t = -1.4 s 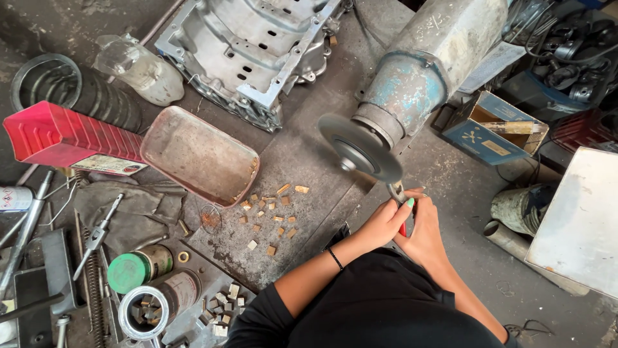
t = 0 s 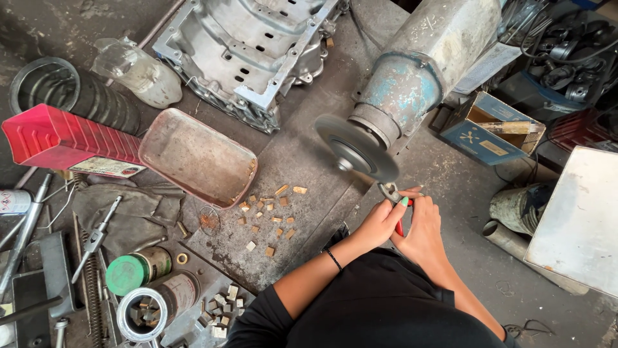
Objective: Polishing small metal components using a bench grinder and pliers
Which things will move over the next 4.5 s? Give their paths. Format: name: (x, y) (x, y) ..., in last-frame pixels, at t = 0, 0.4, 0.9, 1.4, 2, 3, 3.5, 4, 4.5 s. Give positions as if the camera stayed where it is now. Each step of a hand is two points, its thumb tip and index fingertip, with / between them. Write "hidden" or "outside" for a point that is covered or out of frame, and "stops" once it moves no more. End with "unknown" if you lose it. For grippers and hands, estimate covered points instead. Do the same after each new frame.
small metal piece: (384, 184) (385, 183) (385, 183) (379, 182) (381, 181) (373, 182) stops
left hand: (405, 203)/(418, 196) (407, 202)/(419, 195) (408, 200)/(419, 193) (408, 196)/(420, 188) (417, 186)/(427, 184) (406, 189)/(419, 186) (404, 191)/(418, 185) (402, 187)/(416, 181) (403, 193)/(421, 187)
right hand: (391, 230)/(407, 208) (389, 229)/(406, 204) (388, 228)/(405, 205) (394, 234)/(416, 209) (398, 225)/(426, 210) (398, 225)/(423, 210) (395, 228)/(421, 210) (392, 220)/(420, 206) (397, 218)/(420, 200)

